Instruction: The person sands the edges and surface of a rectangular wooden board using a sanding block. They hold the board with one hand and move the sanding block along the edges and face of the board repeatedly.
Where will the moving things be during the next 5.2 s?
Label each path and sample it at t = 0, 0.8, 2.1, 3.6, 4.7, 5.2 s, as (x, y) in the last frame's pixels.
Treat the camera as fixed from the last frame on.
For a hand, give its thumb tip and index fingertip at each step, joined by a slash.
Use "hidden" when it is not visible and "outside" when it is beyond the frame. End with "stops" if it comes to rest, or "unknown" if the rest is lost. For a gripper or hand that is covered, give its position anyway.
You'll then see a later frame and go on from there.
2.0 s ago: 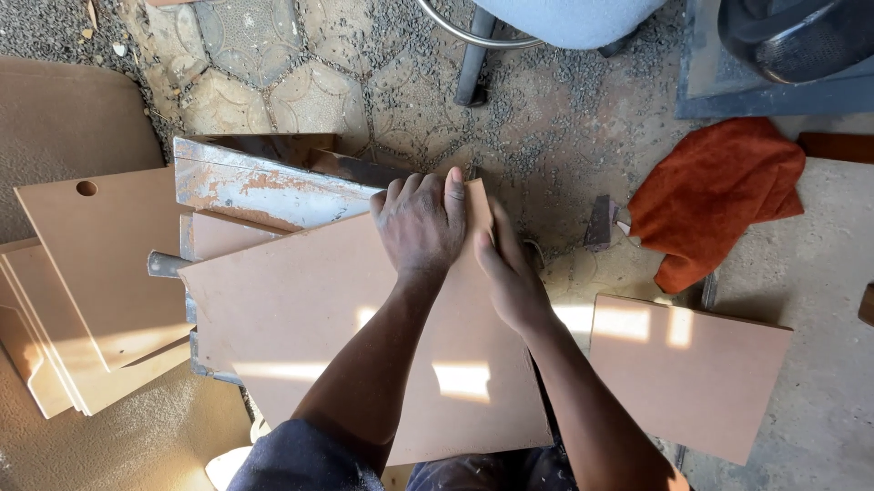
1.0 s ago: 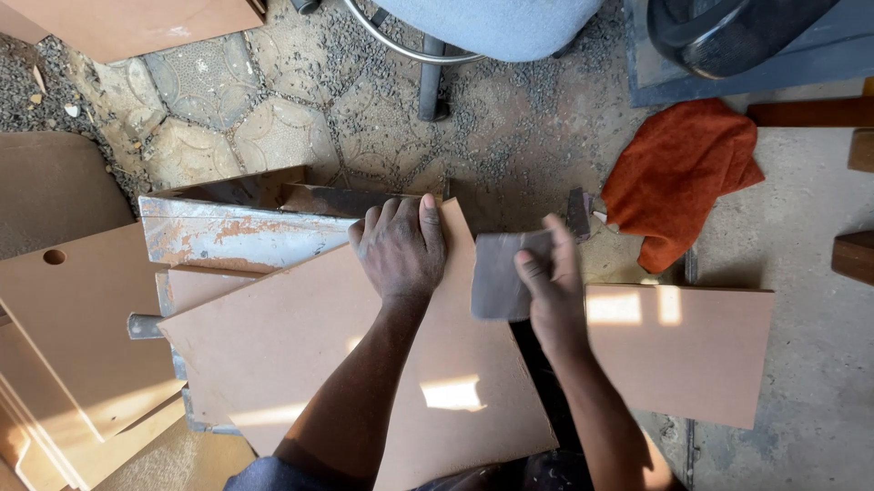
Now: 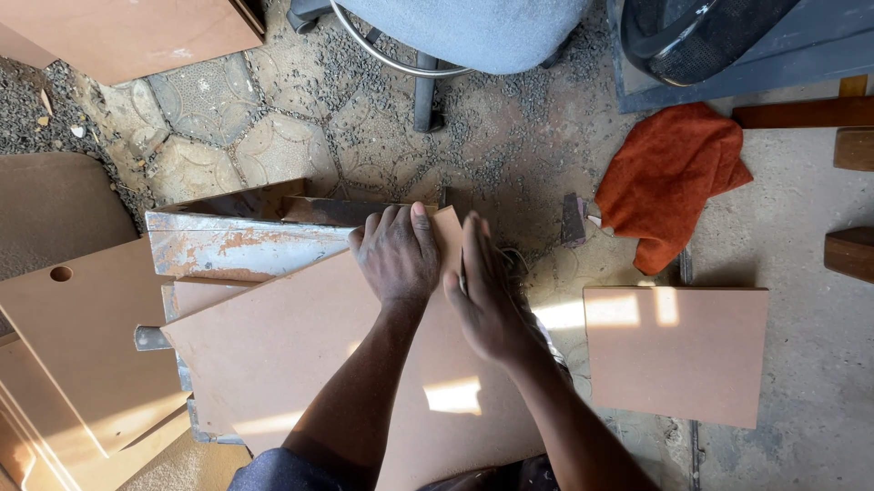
grey sandpaper sanding pad: (464, 270) hidden (451, 213) (480, 277) (477, 232) (497, 266)
left hand: (419, 204)/(418, 229) (425, 205)/(418, 231) (443, 210)/(414, 224) (450, 226)/(428, 220) stops
right hand: (447, 271)/(465, 219) (477, 207)/(452, 191) (451, 193)/(436, 180) (474, 280)/(476, 253) (488, 174)/(451, 160) (487, 218)/(475, 199)

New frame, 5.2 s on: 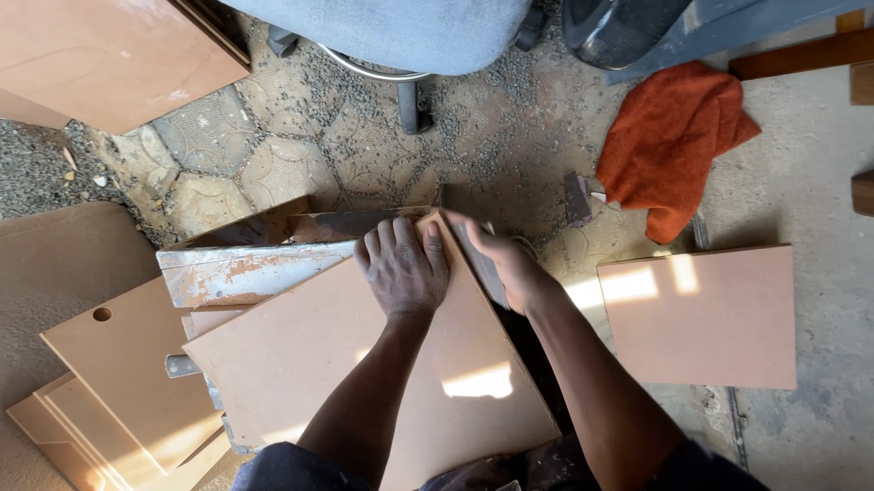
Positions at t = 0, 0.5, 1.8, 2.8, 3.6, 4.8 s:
grey sandpaper sanding pad: (482, 265) (485, 273) (507, 326) (482, 259) (483, 284) (474, 267)
left hand: (434, 226)/(413, 227) (432, 225)/(410, 225) (440, 290)/(433, 352) (449, 289)/(429, 354) (461, 305)/(432, 358) (456, 303)/(433, 356)
right hand: (462, 221)/(455, 201) (489, 237)/(450, 215) (490, 294)/(494, 265) (466, 250)/(451, 228) (469, 296)/(474, 255) (451, 251)/(452, 236)

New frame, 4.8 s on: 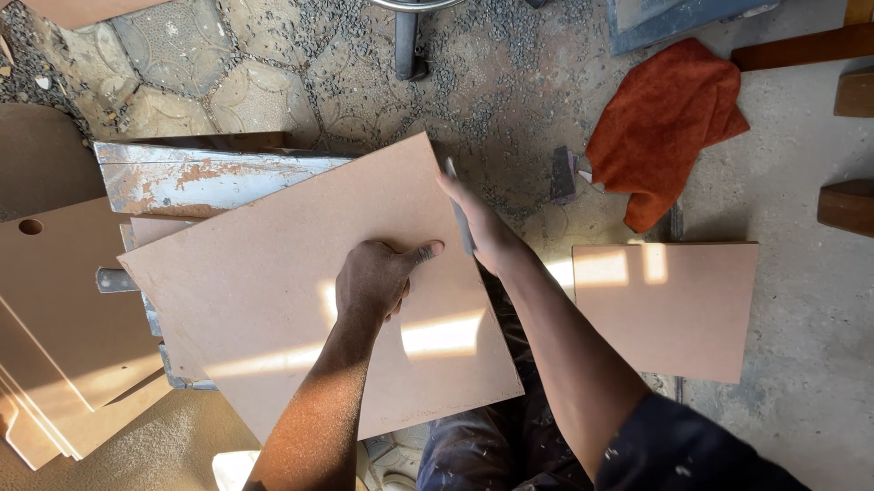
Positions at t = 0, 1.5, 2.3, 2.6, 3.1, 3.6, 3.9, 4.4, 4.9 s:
large rectangular wooden board: (325, 303) (336, 312) (337, 307) (337, 305) (332, 308) (334, 309) (339, 304) stops
grey sandpaper sanding pad: (460, 207) (446, 138) (462, 213) (442, 177) (435, 158) (462, 222) (438, 177) (464, 224) (498, 274)
left hand: (437, 241)/(406, 292) (452, 248)/(423, 275) stops
right hand: (439, 181)/(440, 175) (420, 147)/(401, 112) (455, 239)/(443, 172) (441, 183)/(428, 129) (449, 185)/(425, 110) (475, 245)/(447, 179) (428, 186)/(424, 126) (454, 226)/(454, 186) (489, 240)/(484, 232)

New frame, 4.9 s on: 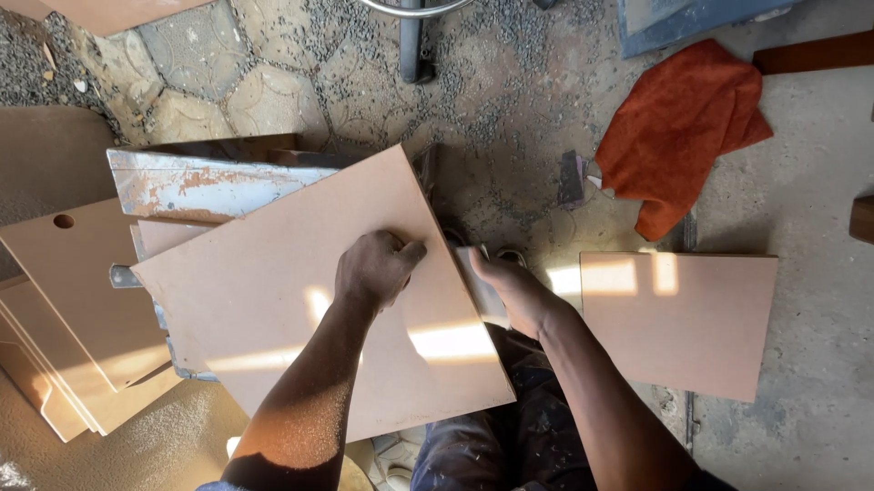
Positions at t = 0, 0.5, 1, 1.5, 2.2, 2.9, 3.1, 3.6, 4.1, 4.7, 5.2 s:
grey sandpaper sanding pad: (482, 284) (484, 288) (488, 304) (476, 295) (455, 230) (468, 286) (464, 274) (440, 216) (422, 213) (439, 263) (443, 257)
left hand: (417, 252)/(404, 281) (426, 246)/(404, 281) (435, 235)/(404, 280) (436, 233)/(407, 278) (422, 212)/(402, 277) (429, 223)/(401, 282) (437, 236)/(401, 281) (438, 245)/(405, 281) (426, 257)/(412, 280) (432, 259)/(414, 282) (437, 253)/(412, 281)
right hand: (470, 251)/(473, 241) (479, 247)/(477, 239) (461, 267)/(478, 253) (449, 245)/(439, 262) (445, 187)/(472, 180) (472, 280)/(450, 254) (463, 263)/(443, 238) (432, 208)/(413, 170) (418, 206)/(408, 167) (439, 262)/(435, 234) (441, 249)/(437, 225)

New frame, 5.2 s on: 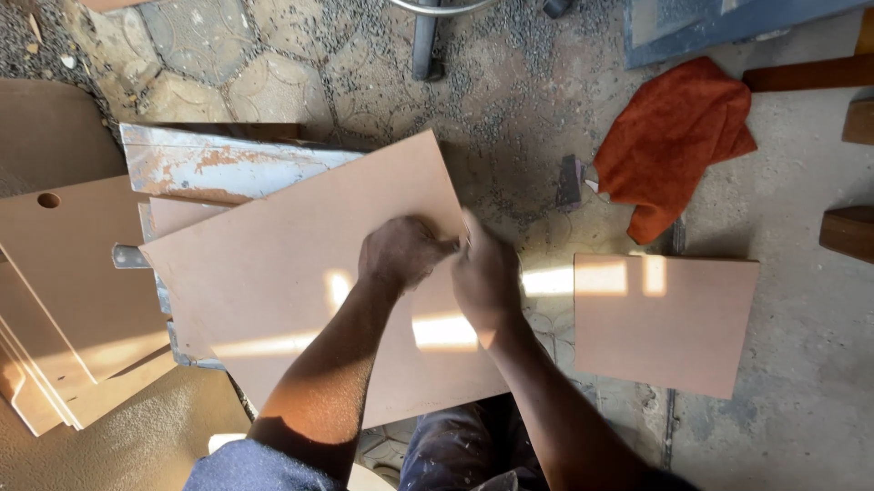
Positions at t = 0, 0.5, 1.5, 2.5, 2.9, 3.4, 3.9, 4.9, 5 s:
grey sandpaper sanding pad: (464, 245) (484, 219) (510, 321) (503, 301) (500, 295) (514, 325) (503, 294) stops
left hand: (460, 240)/(435, 268) (470, 237)/(435, 270) (452, 292)/(419, 317) (456, 281)/(412, 303) (458, 274)/(414, 299) (463, 270)/(418, 303) (461, 268)/(416, 301) (466, 292)/(429, 310) (472, 289)/(430, 308)
right hand: (465, 237)/(458, 214) (483, 221)/(469, 191) (502, 321)/(491, 298) (486, 294)/(482, 283) (502, 312)/(497, 297) (504, 317)/(499, 315) (487, 290)/(477, 283) (498, 286)/(492, 282) (491, 279)/(485, 279)

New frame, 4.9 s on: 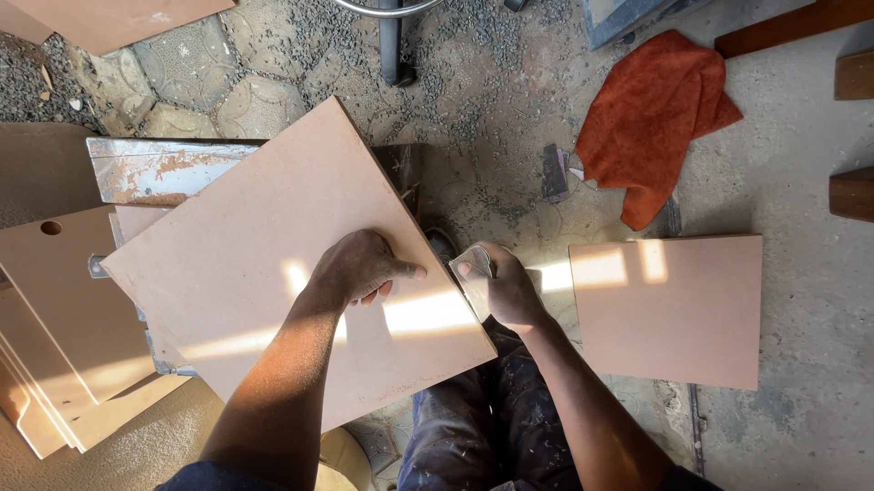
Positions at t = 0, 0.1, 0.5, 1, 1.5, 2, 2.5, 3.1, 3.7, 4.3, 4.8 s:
grey sandpaper sanding pad: (472, 278) (473, 277) (470, 280) (475, 281) (481, 284) (470, 262) (471, 260) (477, 280) (443, 214) (427, 173) (355, 115)
left hand: (427, 271)/(390, 292) (431, 267)/(391, 289) (423, 261)/(393, 285) (422, 260)/(395, 283) (431, 254)/(395, 279) (426, 250)/(391, 276) (427, 250)/(392, 276) (424, 247)/(393, 273) (428, 242)/(397, 272) (416, 222)/(405, 257) (315, 100)/(320, 132)
right hand: (462, 265)/(458, 263) (452, 256)/(450, 259) (457, 280)/(450, 279) (455, 278)/(452, 268) (450, 257)/(449, 259) (444, 261)/(451, 265) (448, 261)/(453, 258) (458, 283)/(457, 273) (419, 210)/(425, 217) (423, 171)/(423, 155) (348, 122)/(350, 88)

